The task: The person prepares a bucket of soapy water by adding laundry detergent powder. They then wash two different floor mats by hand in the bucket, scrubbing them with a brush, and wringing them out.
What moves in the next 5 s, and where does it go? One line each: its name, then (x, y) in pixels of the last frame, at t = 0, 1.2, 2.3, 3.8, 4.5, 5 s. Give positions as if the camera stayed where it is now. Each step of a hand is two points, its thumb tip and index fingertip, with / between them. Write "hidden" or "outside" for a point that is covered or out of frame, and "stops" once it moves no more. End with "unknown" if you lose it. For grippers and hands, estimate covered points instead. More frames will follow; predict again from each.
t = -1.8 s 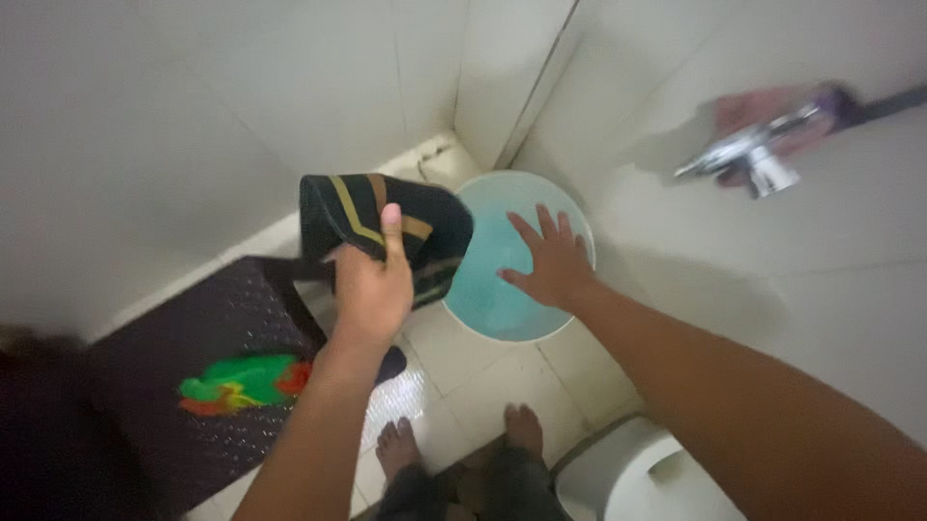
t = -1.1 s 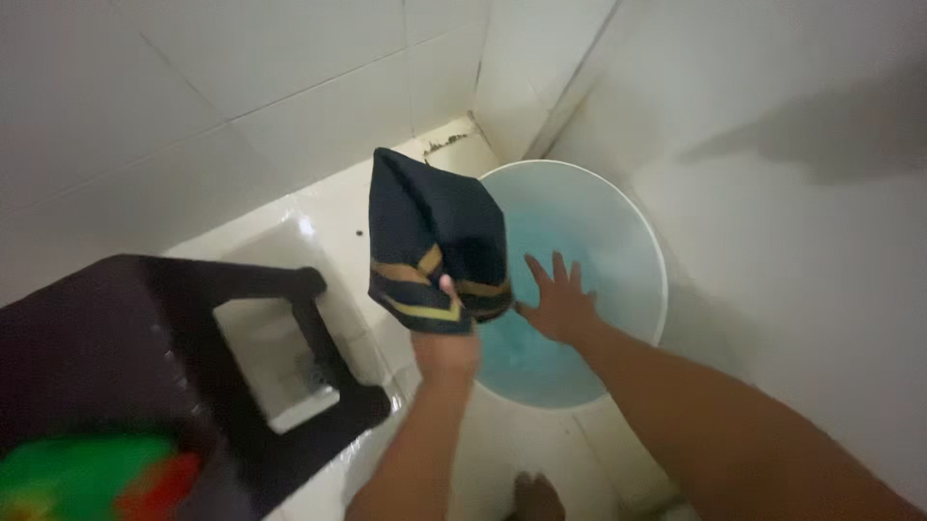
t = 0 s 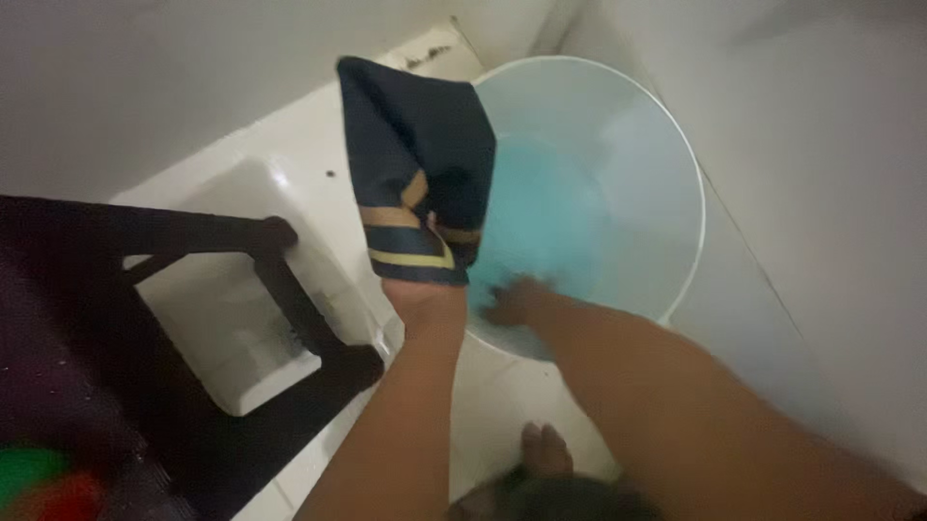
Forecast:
dark mat with yellow and brown stripes: (417, 174) (417, 179) (431, 177) (454, 171) (452, 157) (454, 161)
left hand: (444, 231)/(421, 252) (408, 198)/(386, 203) (480, 139)/(424, 188) (499, 148)/(430, 177) (535, 173)/(440, 178) (516, 163)/(432, 176)
right hand: (429, 343)/(435, 302) (522, 201)/(528, 184) (496, 298)/(504, 287) (491, 329)/(491, 320) (521, 295)/(510, 279) (522, 318)/(499, 300)

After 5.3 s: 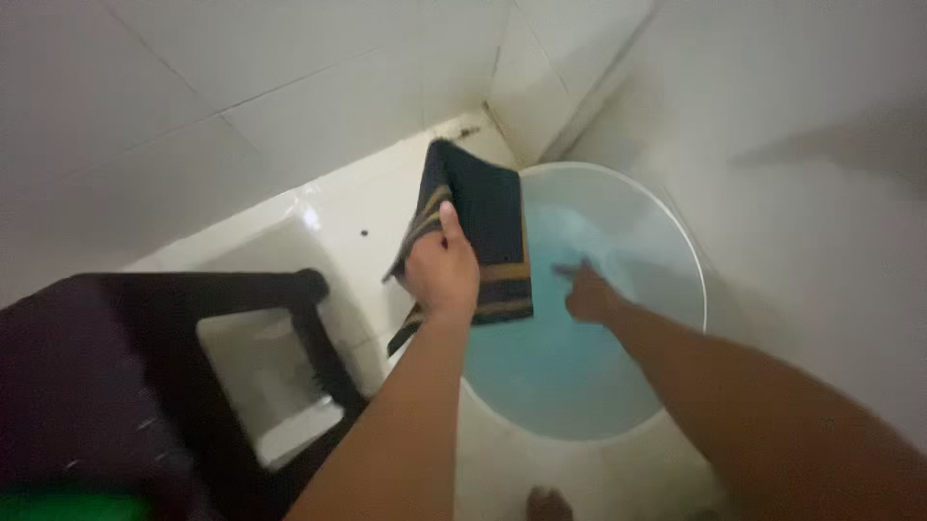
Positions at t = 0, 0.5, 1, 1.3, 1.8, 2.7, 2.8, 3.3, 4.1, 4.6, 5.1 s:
dark mat with yellow and brown stripes: (471, 239) (487, 175) (538, 172) (604, 158) hidden (689, 252) (705, 298) (707, 322) stops
left hand: (456, 206)/(464, 255) (519, 203)/(517, 278) (634, 202)/(593, 324) (732, 157)/(679, 363) unknown
right hand: (581, 307)/(564, 273) (567, 258)/(579, 283) (630, 281)/(628, 314) (693, 325)/(669, 341) (867, 317)/(823, 309) outside outside outside unknown

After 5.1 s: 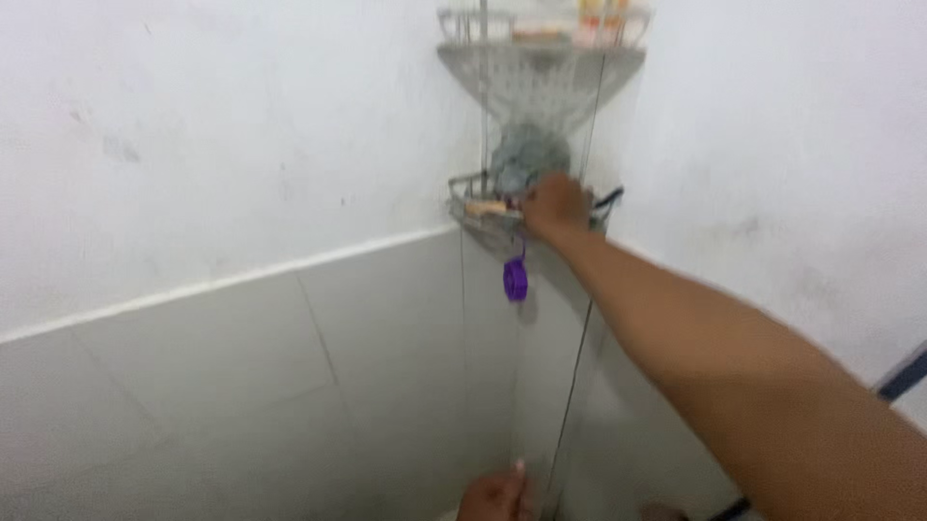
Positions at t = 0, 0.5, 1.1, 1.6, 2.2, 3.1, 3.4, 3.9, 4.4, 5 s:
left hand: (522, 460)/(523, 498) (534, 459)/(536, 488) (556, 452)/(551, 456) (557, 449)/(546, 440) (526, 513)/(522, 510) outside outside outside outside outside
right hand: (514, 204)/(536, 211) (523, 192)/(534, 189) (527, 297)/(545, 257) (563, 474)/(579, 410) outside outside outside outside outside outside

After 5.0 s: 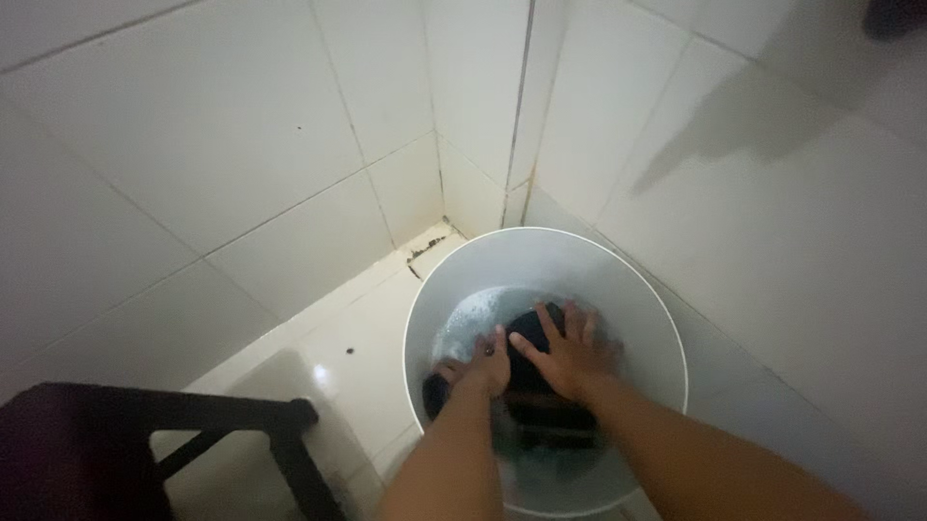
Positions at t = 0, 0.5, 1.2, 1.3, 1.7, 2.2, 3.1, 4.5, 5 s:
dark mat with yellow and brown stripes: (530, 388) (525, 376) (517, 387) (516, 391) (509, 371) (519, 390) (543, 363) (555, 375) (555, 375)
left hand: (505, 329)/(482, 331) (485, 324)/(508, 334) (483, 314)/(509, 327) (490, 305)/(506, 322) (481, 310)/(505, 337) (494, 367)/(485, 388) (479, 285)/(505, 306) (625, 43)/(531, 137) (602, 9)/(539, 217)
right hand: (514, 344)/(543, 305) (522, 313)/(535, 300) (517, 317)/(506, 333) (521, 314)/(508, 330) (547, 308)/(528, 326) (539, 330)/(522, 349) (594, 251)/(526, 290) (761, 144)/(694, 274) (914, 59)/(736, 208)

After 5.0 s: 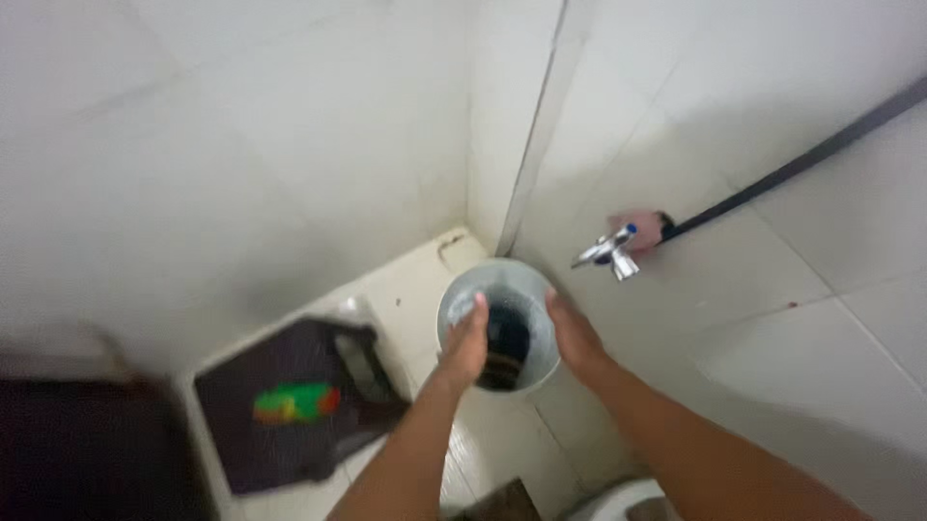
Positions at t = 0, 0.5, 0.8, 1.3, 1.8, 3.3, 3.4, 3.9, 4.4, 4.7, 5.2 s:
long pebble-patterned mat: (500, 504) (500, 504) (500, 504) (500, 504) (500, 504) (500, 504) (500, 504) (500, 504) (500, 504) (500, 504) outside
left hand: (481, 304)/(480, 311) (391, 346)/(406, 343) (360, 370)/(385, 358) (265, 464)/(295, 440) outside outside outside outside outside outside outside
right hand: (557, 303)/(544, 313) (541, 304)/(533, 312) (507, 327)/(509, 318) (412, 398)/(429, 381) outside/(352, 484) outside outside outside outside outside outside

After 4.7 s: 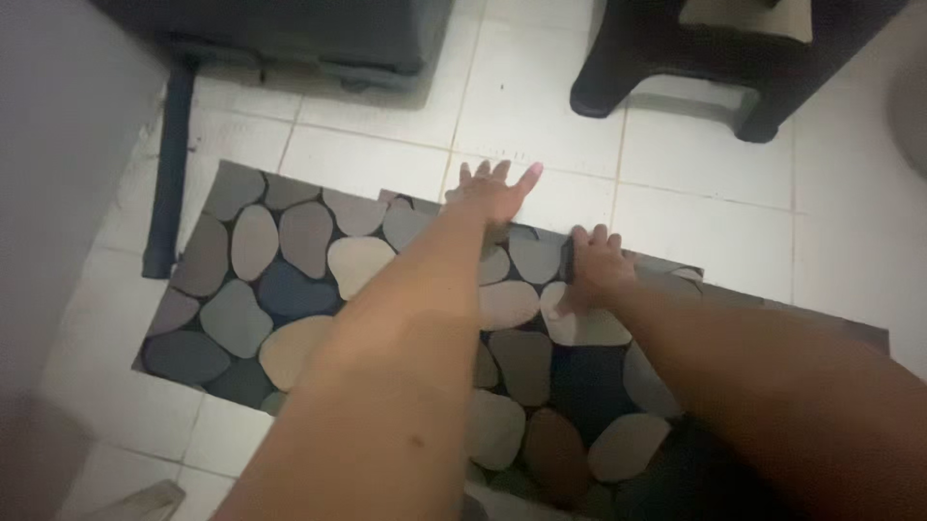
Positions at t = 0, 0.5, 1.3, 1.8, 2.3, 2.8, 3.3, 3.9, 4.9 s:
long pebble-patterned mat: (507, 355) (517, 357) (525, 314) (508, 317) (544, 313) hidden hidden hidden hidden
left hand: (541, 177)/(507, 168) (548, 203)/(519, 188) (534, 189)/(526, 193) (552, 193)/(519, 194) (655, 38)/(596, 110) unknown
right hand: (557, 323)/(578, 247) (574, 280)/(588, 255) (587, 229)/(602, 202) (586, 211)/(593, 223) outside unknown

